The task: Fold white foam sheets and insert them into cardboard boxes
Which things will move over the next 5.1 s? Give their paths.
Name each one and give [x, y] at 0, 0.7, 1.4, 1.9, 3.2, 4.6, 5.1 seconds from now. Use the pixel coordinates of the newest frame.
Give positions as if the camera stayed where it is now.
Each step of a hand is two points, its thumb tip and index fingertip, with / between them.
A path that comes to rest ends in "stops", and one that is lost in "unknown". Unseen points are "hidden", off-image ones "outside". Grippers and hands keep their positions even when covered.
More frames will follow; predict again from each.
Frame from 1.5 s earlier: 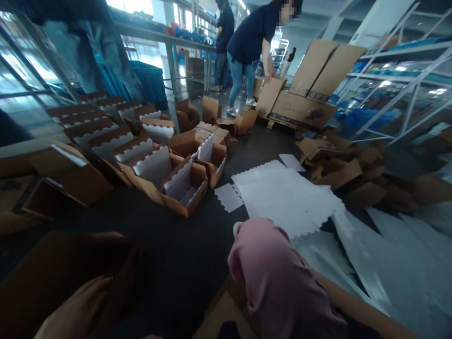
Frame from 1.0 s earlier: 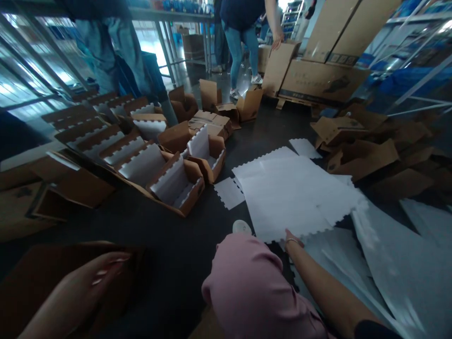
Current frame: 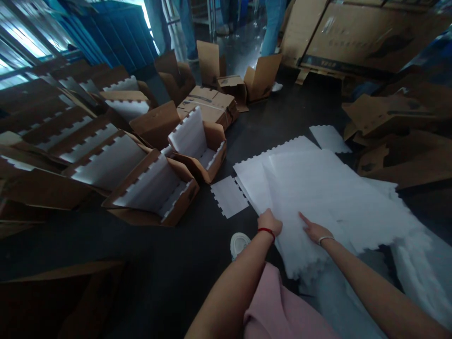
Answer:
white notched foam sheet: [286, 212] [148, 188] hidden hidden outside outside outside
open brown cardboard box: [64, 301] [64, 301] [64, 301] [64, 301] [64, 301] [127, 320] [122, 336]
left hand: [281, 223]/[276, 216] [132, 254]/[133, 219] unknown
right hand: [305, 227]/[301, 215] [264, 214]/[247, 211] unknown

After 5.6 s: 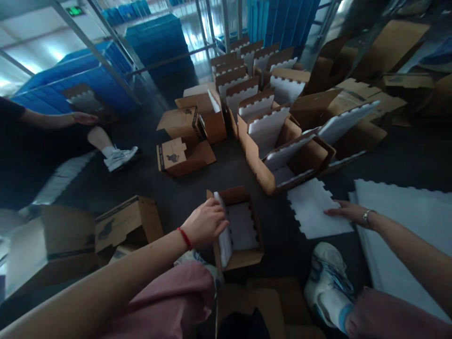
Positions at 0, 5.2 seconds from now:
white notched foam sheet: [234, 229] [307, 166]
open brown cardboard box: [237, 231] [310, 174]
left hand: [230, 223]/[223, 224] [399, 234]/[388, 224]
right hand: [326, 208]/[328, 206] [441, 312]/[420, 317]

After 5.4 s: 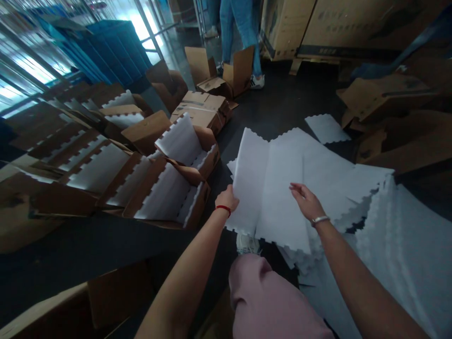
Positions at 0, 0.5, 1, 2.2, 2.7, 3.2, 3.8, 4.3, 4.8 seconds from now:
white notched foam sheet: [261, 186] [253, 185] [232, 192] hidden hidden outside [77, 320] [77, 333] [93, 326]
open brown cardboard box: [88, 309] [88, 309] [88, 309] [88, 309] outside outside stops
left hand: [238, 202]/[235, 193] [235, 204]/[233, 198] [215, 199]/[217, 187] unknown
right hand: [288, 197]/[288, 191] [275, 204]/[279, 195] [269, 188]/[262, 189] unknown

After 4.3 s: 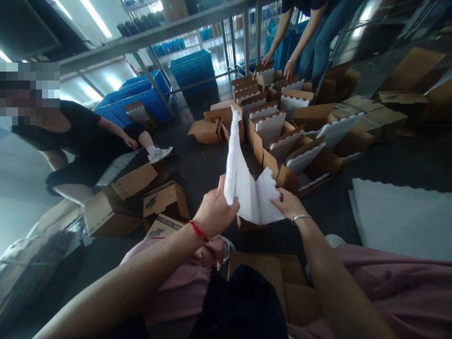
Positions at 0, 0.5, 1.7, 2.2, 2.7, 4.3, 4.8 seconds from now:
white notched foam sheet: [247, 188] [246, 192] [240, 199] [239, 199] [241, 204] [309, 162] [309, 162]
open brown cardboard box: [253, 223] [253, 223] [243, 202] [243, 195] [240, 202] [313, 171] [313, 171]
white notched foam sheet: hidden hidden hidden hidden hidden outside [441, 261]
left hand: [234, 197]/[233, 184] [247, 188]/[230, 156] [234, 188]/[247, 173] [236, 192]/[237, 188] [241, 193]/[240, 196] unknown
right hand: [271, 200]/[274, 193] [263, 207]/[265, 195] [258, 212]/[262, 207] unknown

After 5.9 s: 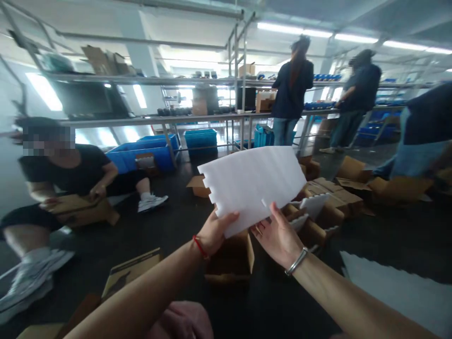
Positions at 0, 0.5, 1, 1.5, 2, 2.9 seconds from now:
white notched foam sheet: [254, 186] [218, 225] [235, 218] [210, 204] [205, 198] [250, 230]
open brown cardboard box: [230, 257] [230, 257] [230, 257] hidden hidden [235, 265]
left hand: [240, 211]/[236, 201] [130, 212]/[154, 216] [205, 211]/[202, 219] [205, 208]/[201, 205] [199, 216]/[194, 209] [240, 239]/[235, 236]
right hand: [271, 202]/[262, 202] [268, 249]/[268, 245] [253, 245]/[253, 240] unknown

